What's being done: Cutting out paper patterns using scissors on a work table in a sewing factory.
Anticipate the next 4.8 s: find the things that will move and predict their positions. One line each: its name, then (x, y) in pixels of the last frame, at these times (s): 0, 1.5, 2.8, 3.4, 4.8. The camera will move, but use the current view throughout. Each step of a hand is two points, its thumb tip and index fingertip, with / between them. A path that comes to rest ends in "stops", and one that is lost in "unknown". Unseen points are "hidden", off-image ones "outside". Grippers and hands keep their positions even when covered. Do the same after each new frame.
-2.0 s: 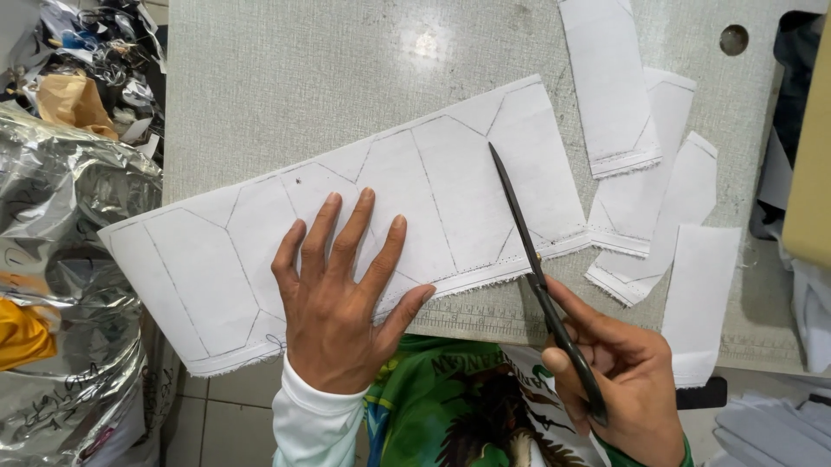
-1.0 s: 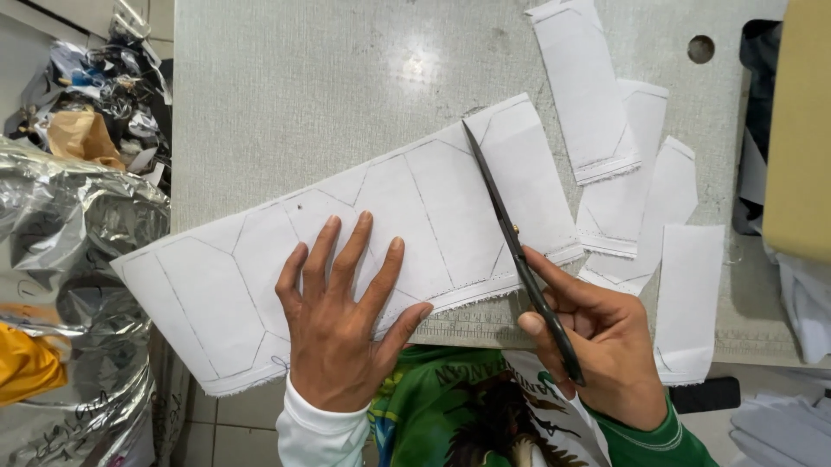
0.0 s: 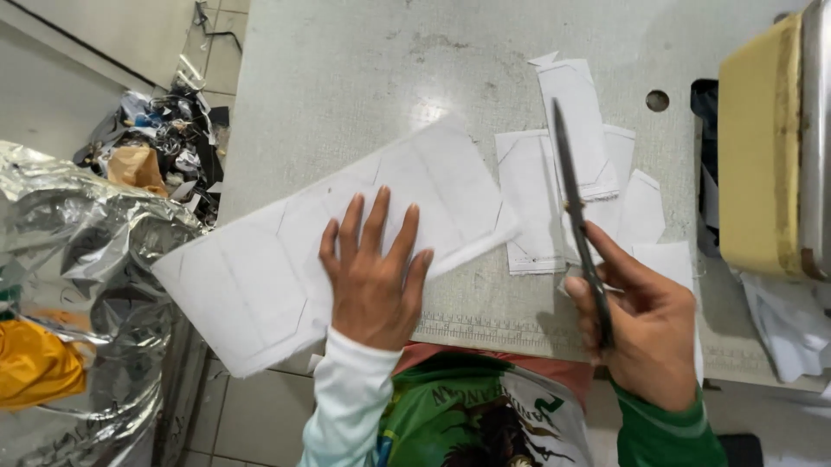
black scissors: (580, 233) hidden (531, 357) (520, 347) (506, 332)
large white pattern sheet: (344, 246) (331, 243) (326, 243) stops
left hand: (427, 251)/(415, 212) (371, 285)/(365, 242) (375, 290)/(365, 250) stops

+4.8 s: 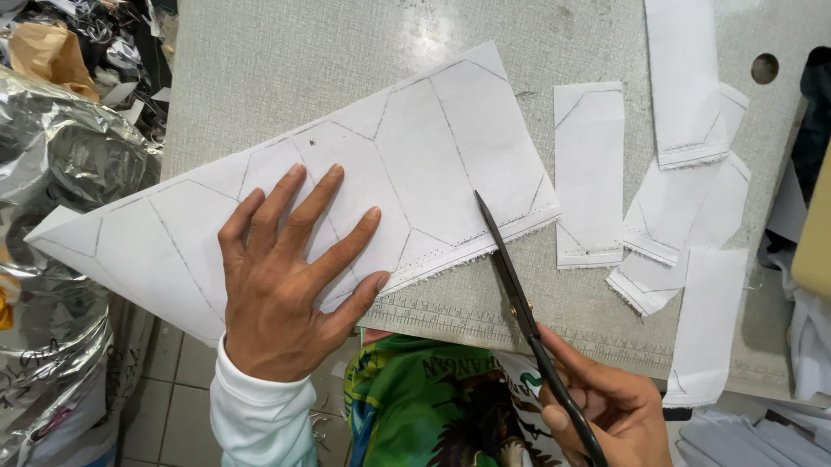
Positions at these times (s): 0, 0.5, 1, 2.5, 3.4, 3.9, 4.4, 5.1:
black scissors: (527, 320) (523, 314) (517, 305) (515, 296) (511, 283) (509, 275) (509, 268) (509, 248)
large white pattern sheet: (322, 201) (319, 198) (324, 201) (330, 209) (334, 209) (332, 211) (333, 213) (342, 207)
right hand: (541, 401)/(547, 325) (535, 401)/(546, 326) (531, 387)/(536, 313) (524, 374)/(528, 297) (522, 362)/(525, 284) (514, 353)/(521, 272) (515, 345)/(519, 268) (518, 324)/(515, 252)

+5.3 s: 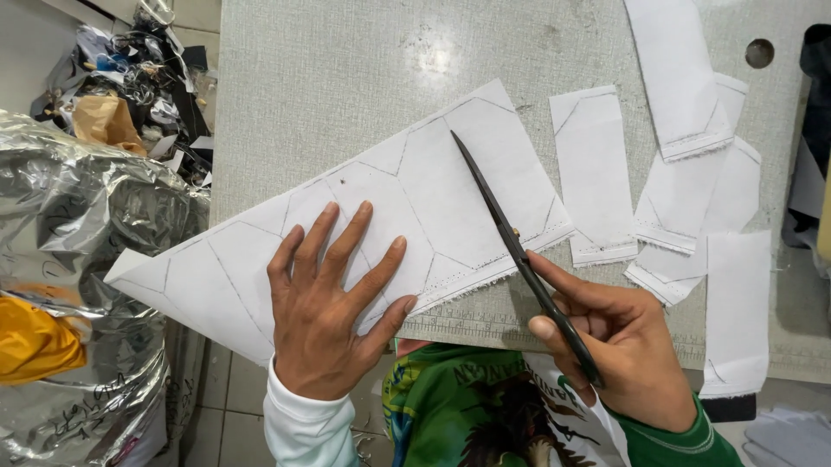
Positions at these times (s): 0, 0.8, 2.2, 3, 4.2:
black scissors: (519, 254) (515, 242) (585, 362) (569, 351) (565, 339)
large white pattern sheet: (358, 233) (361, 230) (366, 253) (359, 250) (358, 241)
left hand: (416, 293)/(404, 246) (416, 292)/(405, 244) (462, 300)/(425, 223) stops
right hand: (533, 325)/(524, 258) (522, 305)/(515, 235) (626, 439)/(617, 370) (592, 447)/(597, 355) (594, 432)/(597, 350)

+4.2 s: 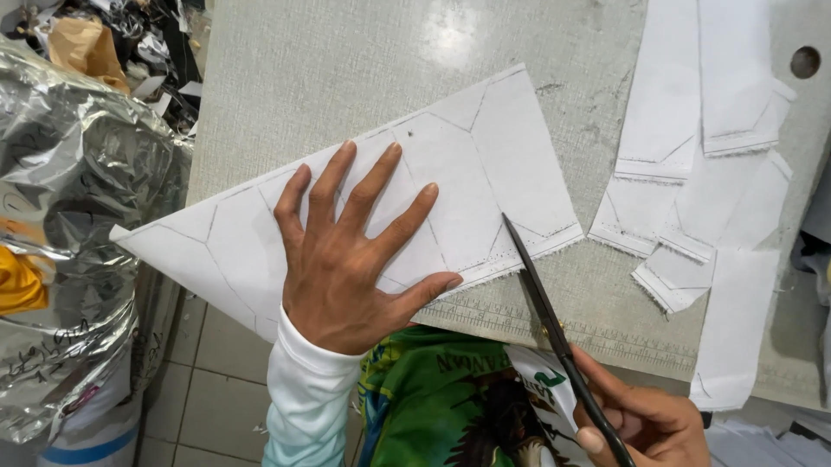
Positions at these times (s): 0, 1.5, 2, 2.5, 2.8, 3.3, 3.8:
black scissors: (556, 335) (549, 322) (543, 314) (540, 302) (537, 302) (536, 292) (537, 289)
right hand: (574, 429)/(586, 350) (566, 411)/(575, 333) (557, 400)/(564, 319) (558, 387)/(560, 310) (552, 390)/(555, 311) (550, 376)/(552, 293) (546, 366)/(551, 287)

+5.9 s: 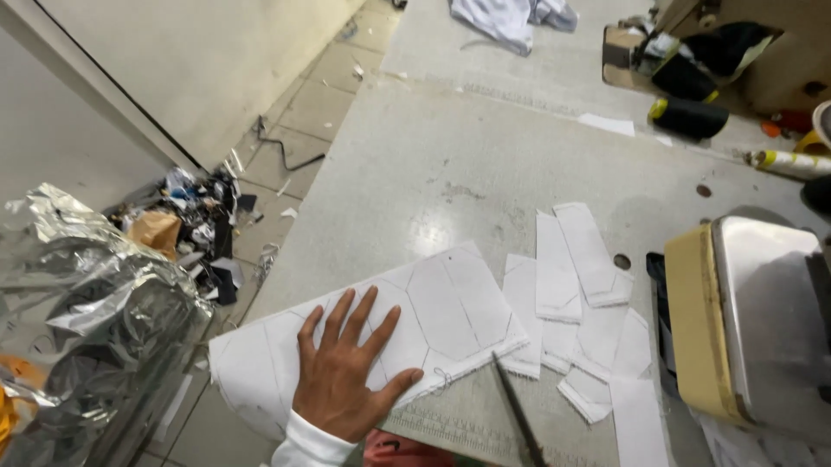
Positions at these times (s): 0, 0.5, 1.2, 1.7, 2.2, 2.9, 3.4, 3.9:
black scissors: hidden outside outside outside outside outside (517, 466) (514, 453)
left hand: (422, 376)/(396, 312) (422, 383)/(399, 318) (421, 388)/(399, 321) (421, 388)/(399, 321) (422, 388)/(399, 320) (421, 391)/(398, 323) stops

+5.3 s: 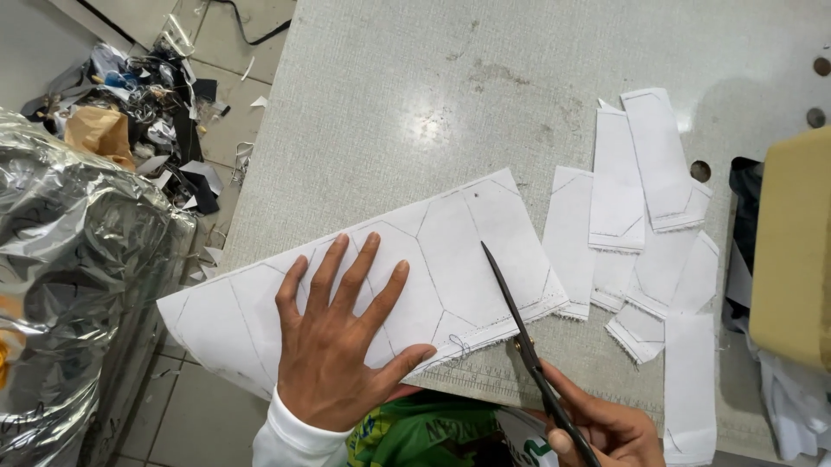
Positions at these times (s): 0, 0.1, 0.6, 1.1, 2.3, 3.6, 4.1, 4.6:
black scissors: (530, 353) (528, 350) (525, 346) (526, 339) (514, 311) hidden hidden (558, 404)
large white pattern sheet: (366, 288) (364, 288) (361, 291) (360, 292) (362, 296) (377, 273) (373, 279) (381, 280)
left hand: (438, 347)/(406, 264) (437, 348)/(405, 267) (434, 352)/(403, 270) (434, 353)/(402, 270) (435, 357)/(403, 271) (459, 300)/(431, 220) (467, 314)/(440, 246) (474, 308)/(454, 244)
right hand: (546, 430)/(548, 364) (543, 426)/(544, 360) (539, 416)/(535, 356) (538, 402)/(533, 342) (532, 371)/(526, 312) unknown

